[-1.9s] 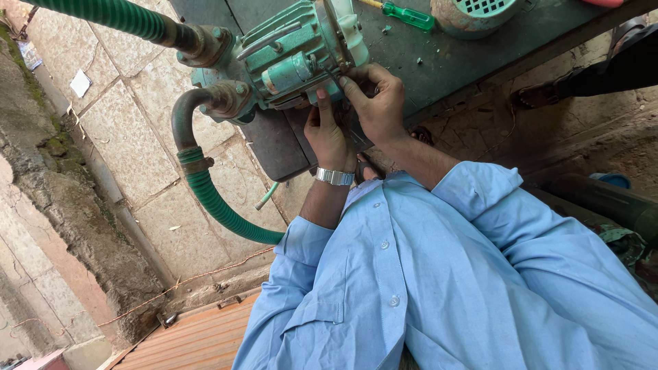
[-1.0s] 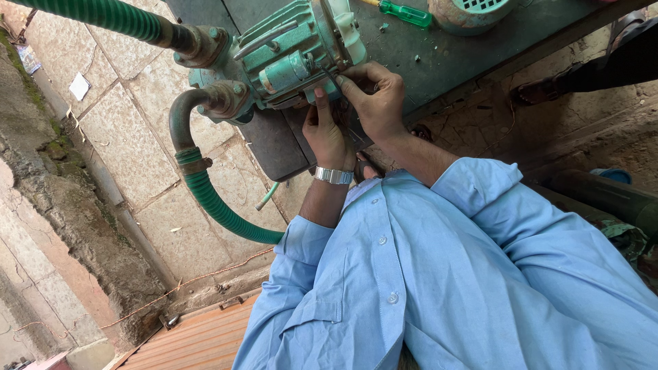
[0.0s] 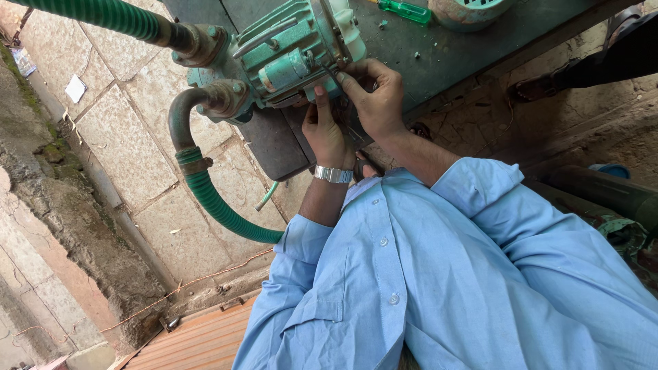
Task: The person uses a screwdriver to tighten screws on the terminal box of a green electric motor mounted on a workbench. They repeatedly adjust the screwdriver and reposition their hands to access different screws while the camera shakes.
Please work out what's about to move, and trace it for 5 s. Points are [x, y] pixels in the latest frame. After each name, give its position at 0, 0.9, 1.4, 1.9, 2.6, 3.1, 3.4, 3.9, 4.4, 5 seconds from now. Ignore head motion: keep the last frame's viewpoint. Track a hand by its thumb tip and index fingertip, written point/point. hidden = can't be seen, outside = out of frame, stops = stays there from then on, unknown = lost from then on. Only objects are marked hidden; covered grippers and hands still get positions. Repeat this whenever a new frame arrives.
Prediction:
green-handled screwdriver: [382, 4] [382, 4] [382, 4] [382, 4] [382, 4] [382, 4] [382, 4] [382, 4] [377, 6] [395, 118]
right hand: [341, 76]/[343, 73] [340, 73]/[344, 76] [337, 75]/[341, 75] [337, 74]/[343, 78] [338, 77]/[343, 76] [341, 73]/[344, 76] [337, 76]/[343, 77] [348, 74]/[347, 77] [384, 13]/[385, 4] [394, 126]/[388, 101]

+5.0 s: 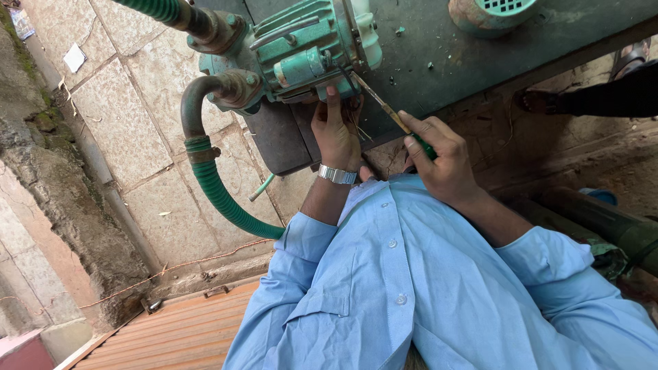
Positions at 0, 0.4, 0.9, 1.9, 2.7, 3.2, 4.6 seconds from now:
green-handled screwdriver: [408, 132] [405, 140] [394, 144] [400, 146] [400, 147] [390, 142] [414, 147]
right hand: [406, 139]/[402, 113] [398, 151]/[398, 123] [389, 159]/[389, 125] [391, 155]/[399, 136] [395, 156]/[405, 137] [391, 150]/[404, 139] [405, 160]/[412, 145]

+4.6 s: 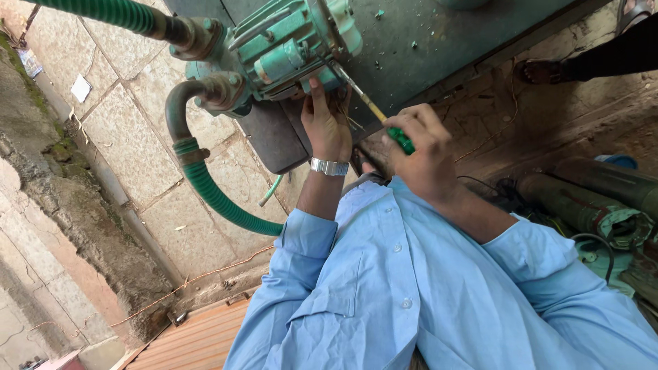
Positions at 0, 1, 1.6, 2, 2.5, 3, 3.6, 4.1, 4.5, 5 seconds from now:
green-handled screwdriver: [387, 123] [382, 126] [385, 128] [384, 128] [384, 130] [386, 126] [432, 100] [377, 69] stops
right hand: [386, 139]/[390, 124] [381, 141]/[384, 123] [383, 140]/[387, 122] [384, 142]/[386, 124] [385, 141]/[385, 127] [383, 135]/[388, 122] [429, 110]/[435, 101] [378, 80]/[383, 69] [399, 29]/[399, 14] [373, 55]/[373, 46]

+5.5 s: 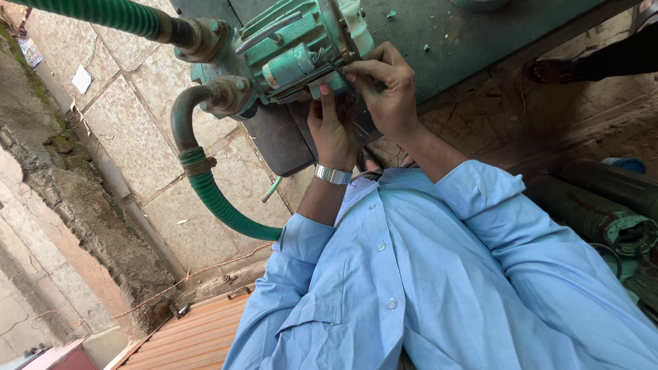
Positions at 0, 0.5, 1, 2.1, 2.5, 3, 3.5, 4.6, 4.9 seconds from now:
right hand: [351, 75]/[346, 69] [348, 74]/[351, 70] [349, 75]/[350, 68] [351, 74]/[351, 66] [349, 70]/[350, 60] [348, 68]/[351, 61] [350, 69]/[351, 64] [348, 67]/[358, 68] [345, 67]/[360, 68]

